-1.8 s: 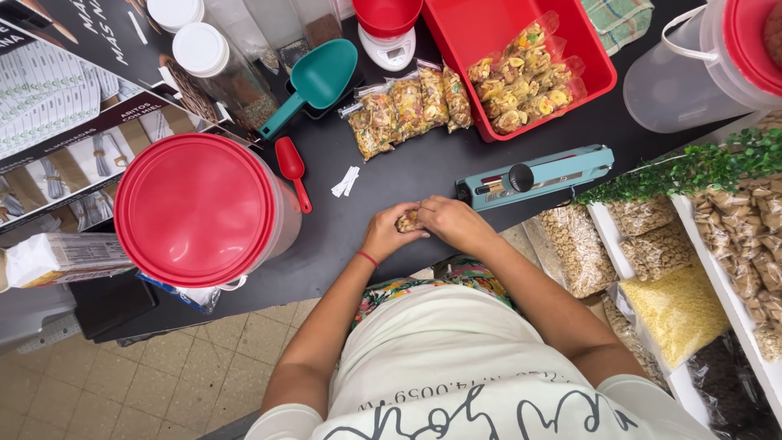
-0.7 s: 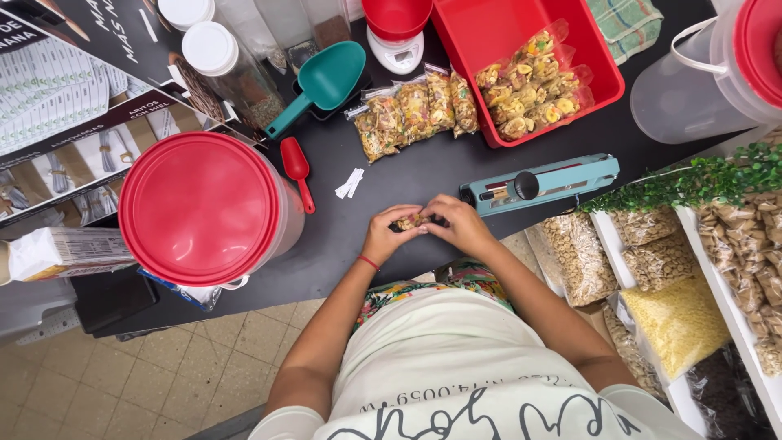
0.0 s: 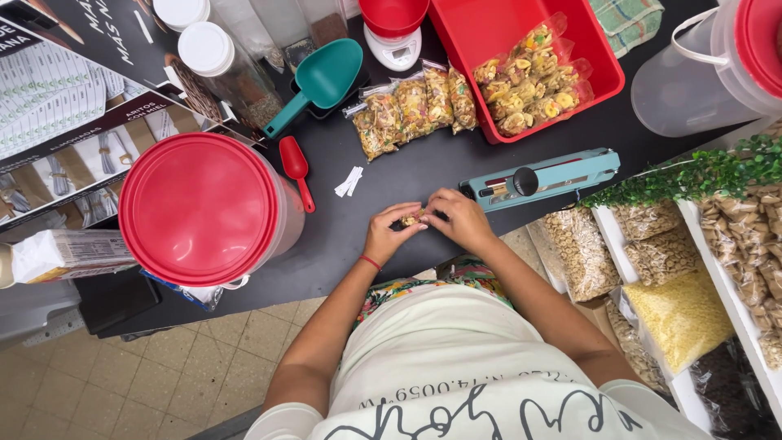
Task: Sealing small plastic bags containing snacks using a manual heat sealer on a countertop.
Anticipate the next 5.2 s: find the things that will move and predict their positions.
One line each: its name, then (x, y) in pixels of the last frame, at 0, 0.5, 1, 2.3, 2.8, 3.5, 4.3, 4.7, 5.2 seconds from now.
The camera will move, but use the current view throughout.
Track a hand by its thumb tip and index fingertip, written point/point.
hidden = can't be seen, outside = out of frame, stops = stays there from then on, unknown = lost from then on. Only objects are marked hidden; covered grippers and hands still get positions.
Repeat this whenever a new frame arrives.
small clear bag of snack mix: (411, 220) (421, 221) (416, 221) hidden hidden hidden (502, 219) (541, 208) (546, 207)
left hand: (424, 226)/(421, 207) (423, 222)/(421, 214) (408, 223)/(405, 216) (439, 219)/(426, 213) (430, 216)/(418, 214) (425, 223)/(423, 219) (504, 184)/(503, 180) (538, 178)/(538, 170) (548, 168)/(549, 159)
right hand: (425, 218)/(429, 215) (429, 222)/(435, 219) (428, 222)/(430, 215) (438, 214)/(438, 213) (435, 234)/(431, 207) (402, 243)/(409, 224) (507, 215)/(504, 201) (546, 207)/(542, 195) (551, 207)/(550, 197)

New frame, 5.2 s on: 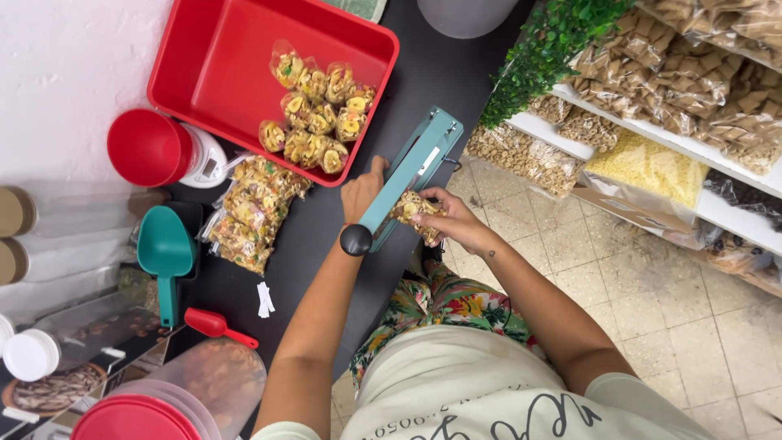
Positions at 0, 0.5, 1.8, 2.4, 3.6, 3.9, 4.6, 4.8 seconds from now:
small clear bag of snack mix: (418, 215) (420, 213) (420, 212) (420, 210) (433, 208) stops
teal heat sealer with black knob: (407, 178) (407, 178) (405, 181) (401, 168) (392, 161) stops
left hand: (390, 183)/(388, 170) (387, 183)/(385, 159) (365, 184)/(372, 187) (357, 193)/(359, 201) (351, 190)/(350, 195) stops
right hand: (417, 217)/(419, 196) (419, 214)/(421, 196) (416, 212)/(419, 196) (419, 209)/(420, 193) (434, 206)/(434, 190) (428, 204)/(429, 189) stops

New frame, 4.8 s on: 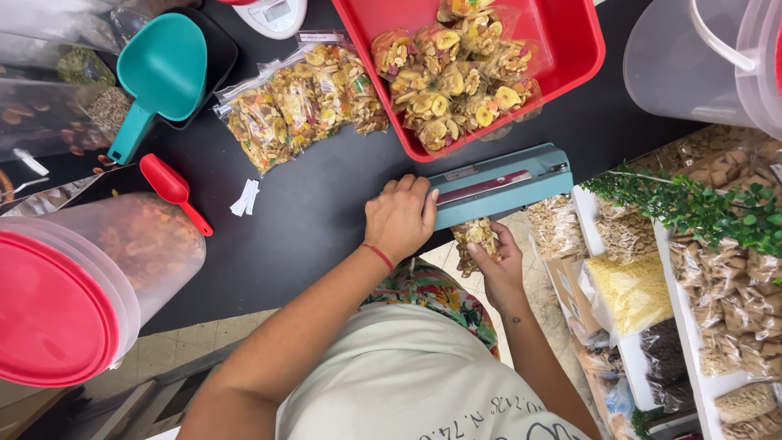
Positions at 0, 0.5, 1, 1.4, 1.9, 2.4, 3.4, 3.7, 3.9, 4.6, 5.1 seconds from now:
small clear bag of snack mix: (477, 243) (476, 245) (473, 250) (471, 255) (468, 253) (468, 249) (367, 272) (340, 256) stops
left hand: (435, 195)/(425, 192) (436, 202)/(426, 198) (445, 221)/(437, 211) (437, 213)/(442, 199) (468, 217)/(472, 201) (480, 202)/(481, 195) (343, 250)/(339, 226) (277, 244)/(273, 235) (249, 230)/(241, 229) (250, 196)/(248, 185) (246, 205)/(243, 200)
right hand: (477, 245)/(485, 225) (477, 244)/(484, 226) (473, 251)/(479, 232) (470, 256)/(476, 236) (469, 262)/(475, 239) (469, 262)/(474, 240) (368, 291)/(372, 270) (342, 271)/(356, 257) (337, 277)/(355, 259) (358, 297)/(366, 277) (359, 299)/(366, 281)

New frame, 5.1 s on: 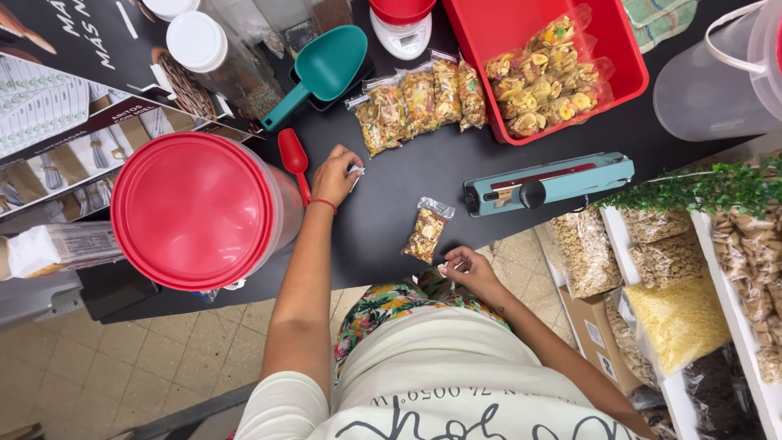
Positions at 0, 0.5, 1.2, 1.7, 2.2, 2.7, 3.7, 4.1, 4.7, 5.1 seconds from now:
small white paper label: (356, 171) (419, 236) (458, 221) (432, 185) (421, 193) (421, 192) (425, 207) stops
left hand: (359, 174)/(359, 168) (414, 228)/(413, 223) (428, 208)/(433, 194) (420, 205)/(423, 204) (415, 208)/(414, 207) (418, 206)/(418, 208) (418, 208)/(420, 207) (417, 207)/(419, 206) (413, 197)/(421, 192) (427, 209)/(428, 200)
right hand: (442, 271)/(447, 258) (434, 249)/(438, 234) (455, 226)/(458, 223) (430, 194)/(432, 191) (422, 195)/(423, 194) (423, 193)/(423, 191) (434, 207)/(428, 204) (433, 210)/(429, 207) (436, 205)/(431, 203) (438, 206)/(434, 197)

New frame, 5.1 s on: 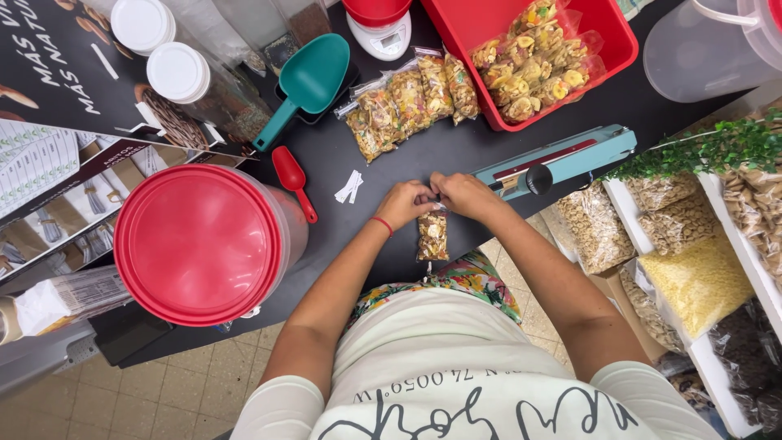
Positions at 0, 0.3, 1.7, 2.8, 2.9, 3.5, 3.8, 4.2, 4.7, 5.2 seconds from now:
small clear bag of snack mix: (431, 232) (432, 231) (546, 207) (557, 203) (560, 203) (553, 204) stops
left hand: (434, 207)/(433, 197) (433, 205)/(434, 202) (528, 175)/(529, 170) (546, 181)/(554, 171) (542, 181)/(553, 169) (603, 138)/(597, 135) (570, 148)/(549, 143) (559, 154)/(544, 149) (547, 152)/(523, 166) (540, 146)/(521, 164)
right hand: (445, 203)/(440, 194) (452, 216)/(451, 196) (560, 205)/(555, 192) (564, 200)/(558, 189) (564, 200)/(558, 189) (564, 202)/(558, 189) (560, 201)/(553, 189) (561, 203)/(555, 190) (562, 204)/(556, 192) (557, 200)/(550, 188)

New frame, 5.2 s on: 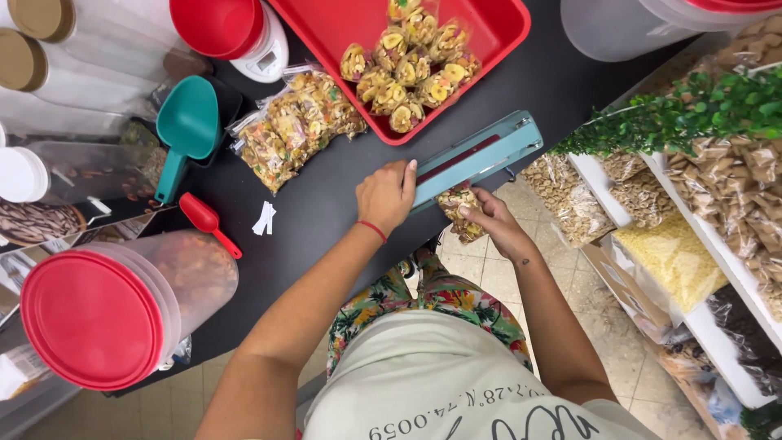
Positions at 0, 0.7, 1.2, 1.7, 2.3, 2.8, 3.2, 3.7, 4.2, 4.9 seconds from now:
small clear bag of snack mix: (461, 211) (462, 211) (462, 211) (462, 206) (459, 210) (459, 210) (458, 210) (459, 213) (412, 254) (313, 237)
small white paper label: hidden hidden hidden hidden hidden hidden hidden hidden (405, 227) (299, 207)
left hand: (413, 165)/(407, 182) (411, 164)/(406, 183) (409, 163)/(406, 185) (415, 174)/(411, 183) (416, 185)/(424, 174) (459, 182)/(465, 167) (462, 163)/(463, 161) (399, 171)/(404, 164) (391, 244)/(384, 228) (324, 250)/(316, 231)
right hand: (465, 209)/(463, 192) (466, 208)/(463, 194) (462, 208)/(459, 192) (474, 202)/(473, 188) (471, 199)/(469, 185) (468, 203)/(468, 189) (465, 206)/(466, 192) (458, 217)/(464, 195) (411, 266)/(411, 232) (309, 237)/(310, 225)

